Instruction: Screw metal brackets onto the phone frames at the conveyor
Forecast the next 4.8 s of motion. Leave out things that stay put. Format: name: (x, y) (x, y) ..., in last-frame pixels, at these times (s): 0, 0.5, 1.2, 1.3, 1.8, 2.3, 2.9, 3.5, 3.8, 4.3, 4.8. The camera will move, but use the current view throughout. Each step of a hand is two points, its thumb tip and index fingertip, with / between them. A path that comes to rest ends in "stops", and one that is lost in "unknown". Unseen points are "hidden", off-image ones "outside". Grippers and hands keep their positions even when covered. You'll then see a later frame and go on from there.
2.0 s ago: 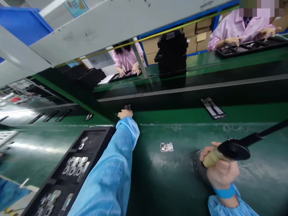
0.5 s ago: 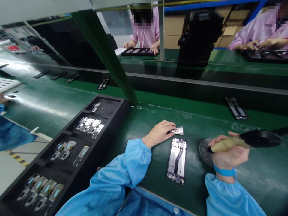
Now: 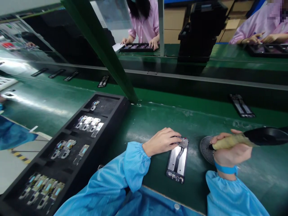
electric screwdriver with taped grip: (241, 139) (240, 139) (237, 138) (239, 139) (227, 140) (221, 139) (236, 135) (249, 146) (212, 140) (200, 141) (250, 141)
black and silver phone frame: (177, 159) (177, 160) (184, 165) (187, 167) stops
small metal bracket: (182, 143) (182, 144) (187, 147) (189, 149) (189, 148) (189, 149) (189, 149) (190, 150) (189, 149) (186, 149) (188, 149)
left hand: (178, 144)/(181, 141) (179, 147)/(182, 144) (183, 150)/(185, 147) (185, 152)/(187, 149) (188, 154)/(192, 151) (188, 154)/(192, 151) (187, 153)/(190, 151) (187, 153)/(190, 144) (187, 153)/(188, 143) (185, 153)/(185, 145) (184, 151)/(188, 142)
right hand: (250, 145)/(231, 132) (250, 145)/(231, 131) (244, 143)/(228, 132) (244, 143)/(229, 132) (235, 148)/(218, 130) (225, 146)/(211, 131) (246, 141)/(226, 128) (254, 153)/(229, 131) (217, 149)/(203, 131) (202, 148)/(195, 134) (261, 149)/(237, 134)

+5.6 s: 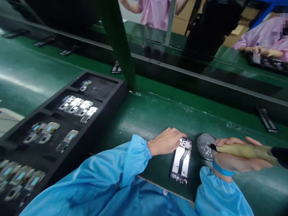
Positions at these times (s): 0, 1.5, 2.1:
electric screwdriver with taped grip: (256, 152) (237, 139) (231, 138)
black and silver phone frame: (181, 161) (172, 137) (190, 94)
small metal bracket: (185, 144) (180, 131) (193, 87)
left hand: (179, 141)/(185, 137) (167, 147)/(172, 149) (192, 103)/(192, 100)
right hand: (263, 159)/(239, 136) (248, 144)/(228, 133) (239, 141)/(225, 131)

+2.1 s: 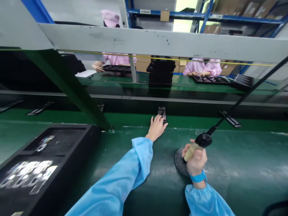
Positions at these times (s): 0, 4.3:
electric screwdriver with taped grip: (196, 147) (190, 138)
left hand: (166, 123)/(166, 120) (164, 143)/(167, 133)
right hand: (199, 148)/(192, 142) (193, 141)/(185, 139)

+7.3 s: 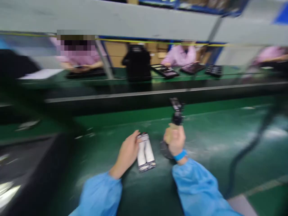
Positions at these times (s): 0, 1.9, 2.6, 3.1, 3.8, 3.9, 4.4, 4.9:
black and silver phone frame: (145, 152) (143, 159) stops
small metal bracket: hidden hidden (126, 146) (136, 144) (145, 142) stops
left hand: (137, 141)/(138, 133) outside (123, 146)/(127, 142) (134, 148)/(134, 141) (143, 146)/(144, 140) (144, 149)/(144, 141) (143, 147)/(145, 142) (142, 147)/(145, 143)

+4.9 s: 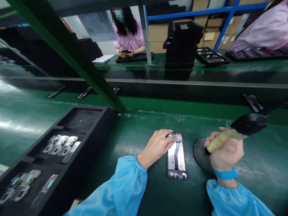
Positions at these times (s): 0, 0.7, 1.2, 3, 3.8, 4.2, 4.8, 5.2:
electric screwdriver with taped grip: (230, 133) (234, 137) (225, 146) hidden (202, 153) (224, 149) (236, 139) (236, 141)
black and silver phone frame: (176, 156) (186, 186) (188, 187) (187, 186) (186, 187) (187, 184) stops
small metal bracket: (177, 138) (187, 160) (188, 161) (187, 160) stops
left hand: (174, 141)/(176, 138) (183, 165)/(185, 163) (185, 168)/(186, 163) (176, 148)/(185, 146) stops
right hand: (238, 138)/(221, 130) (241, 142)/(224, 132) (224, 150)/(210, 137) unknown

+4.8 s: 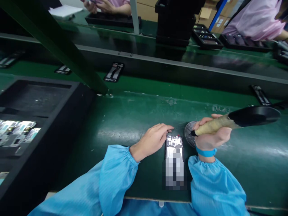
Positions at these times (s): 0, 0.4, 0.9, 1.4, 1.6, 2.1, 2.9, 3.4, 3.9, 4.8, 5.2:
electric screwdriver with taped grip: (226, 121) (226, 122) (207, 141) (202, 143) (198, 144) (233, 122) (224, 123) (219, 124) (214, 123) (214, 124) (218, 124)
black and silver phone frame: (174, 161) (174, 161) (174, 161) (174, 161) (174, 161) (175, 162) (178, 167) (166, 139) (166, 84) (175, 86) (175, 86)
small metal bracket: (175, 142) (175, 142) (175, 142) (175, 142) (175, 142) (176, 142) (181, 152) (164, 120) (160, 77) (169, 77) (169, 77)
black and silver phone frame: (114, 72) (114, 72) (114, 72) (114, 72) (114, 72) (114, 72) (114, 72) (114, 72) (114, 72) (146, 105) (159, 142)
left hand: (164, 131)/(173, 129) (165, 132)/(173, 129) (165, 133)/(175, 130) (165, 133)/(176, 130) (165, 133)/(175, 130) (174, 147)/(176, 134) (179, 158)/(185, 136) (165, 125)/(163, 109) (164, 81)/(157, 72) (154, 116)/(154, 110) (161, 149)/(160, 139)
right hand: (232, 128)/(212, 118) (232, 129)/(214, 118) (214, 153)/(192, 130) (206, 151)/(187, 132) (204, 152)/(185, 134) (240, 129)/(217, 117) (228, 130)/(210, 119) (224, 129)/(209, 118) (212, 126)/(204, 118) (217, 126)/(207, 117) (223, 129)/(208, 117)

